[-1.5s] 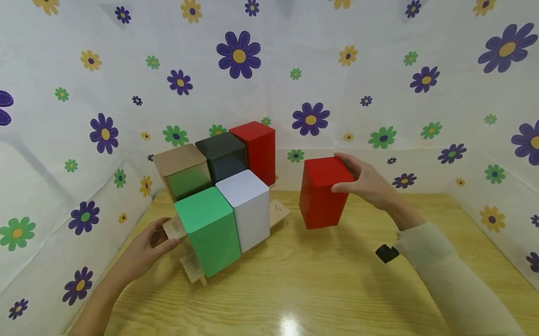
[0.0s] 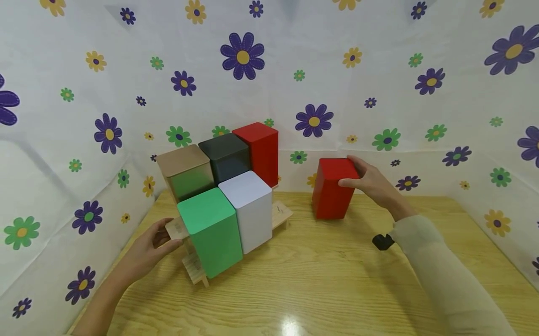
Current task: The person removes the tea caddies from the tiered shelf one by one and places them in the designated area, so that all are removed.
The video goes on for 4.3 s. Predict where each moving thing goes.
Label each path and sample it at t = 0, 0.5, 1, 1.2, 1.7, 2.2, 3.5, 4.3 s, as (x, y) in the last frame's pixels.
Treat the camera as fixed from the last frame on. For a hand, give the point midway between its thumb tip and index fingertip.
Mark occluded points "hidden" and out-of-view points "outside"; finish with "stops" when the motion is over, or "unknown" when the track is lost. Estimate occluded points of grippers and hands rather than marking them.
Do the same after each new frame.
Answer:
right hand: (341, 168) (338, 168) (340, 168) (347, 163) (343, 159) (308, 175) (265, 183) (257, 185)

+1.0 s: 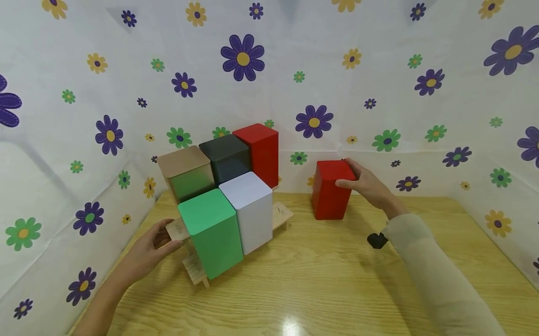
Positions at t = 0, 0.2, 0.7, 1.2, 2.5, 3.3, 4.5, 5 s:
white tea caddy: (249, 211) (249, 211) (249, 211) (249, 211) (249, 211) (249, 211) (265, 217) (295, 222)
right hand: (340, 169) (347, 164) (344, 160) (308, 176) (265, 183) (257, 185) (274, 194) (303, 199)

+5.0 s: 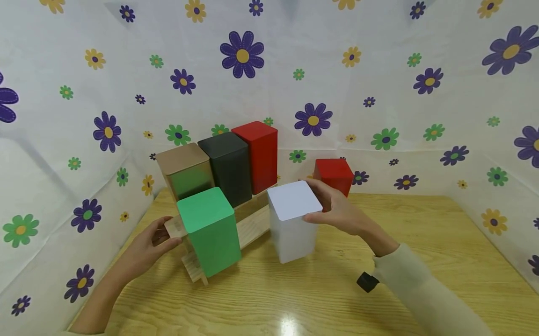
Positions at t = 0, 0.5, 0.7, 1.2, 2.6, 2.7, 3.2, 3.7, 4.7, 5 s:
white tea caddy: (294, 220) (334, 221) (350, 221) (381, 221) (379, 196) (376, 194) (370, 188) (366, 189) (362, 188) (362, 187)
right hand: (302, 197) (344, 200) (362, 201) (395, 202) (389, 175) (387, 173) (379, 168) (375, 168) (369, 167) (373, 173)

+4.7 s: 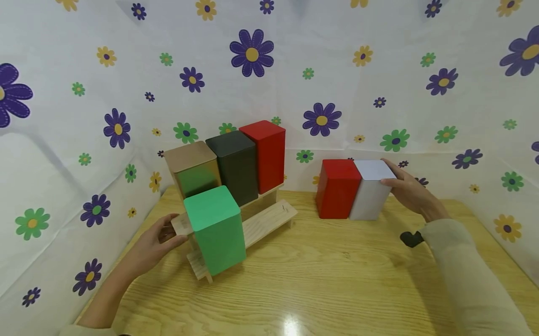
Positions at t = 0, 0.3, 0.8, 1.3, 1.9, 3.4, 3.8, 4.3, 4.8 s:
green tea caddy: (216, 230) (216, 230) (216, 230) (216, 230) (216, 230) (216, 230) (217, 229) (223, 235) (261, 241)
right hand: (378, 168) (381, 175) (393, 191) (364, 198) (310, 209) (237, 199) (227, 202) (234, 210) (270, 218)

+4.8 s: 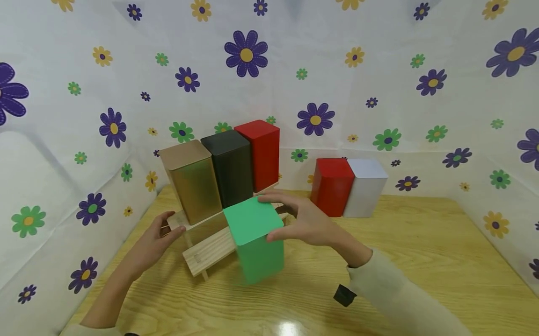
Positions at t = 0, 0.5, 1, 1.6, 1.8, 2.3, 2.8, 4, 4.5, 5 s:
green tea caddy: (256, 239) (295, 230) (328, 222) (359, 214) (367, 213) (372, 213) (374, 214) (372, 209) (366, 212) (366, 212)
right hand: (264, 215) (305, 208) (341, 199) (374, 193) (383, 191) (390, 192) (392, 194) stops

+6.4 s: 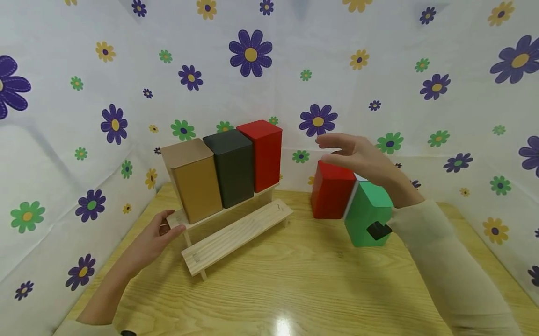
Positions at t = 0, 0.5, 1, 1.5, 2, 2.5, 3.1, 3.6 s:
red tea caddy: (264, 154) (264, 154) (264, 154) (263, 156) (267, 159) (273, 162) (305, 177) (334, 191)
right hand: (320, 150) (287, 132) (267, 123) (258, 130) (267, 138) (278, 141) (317, 151) (347, 163)

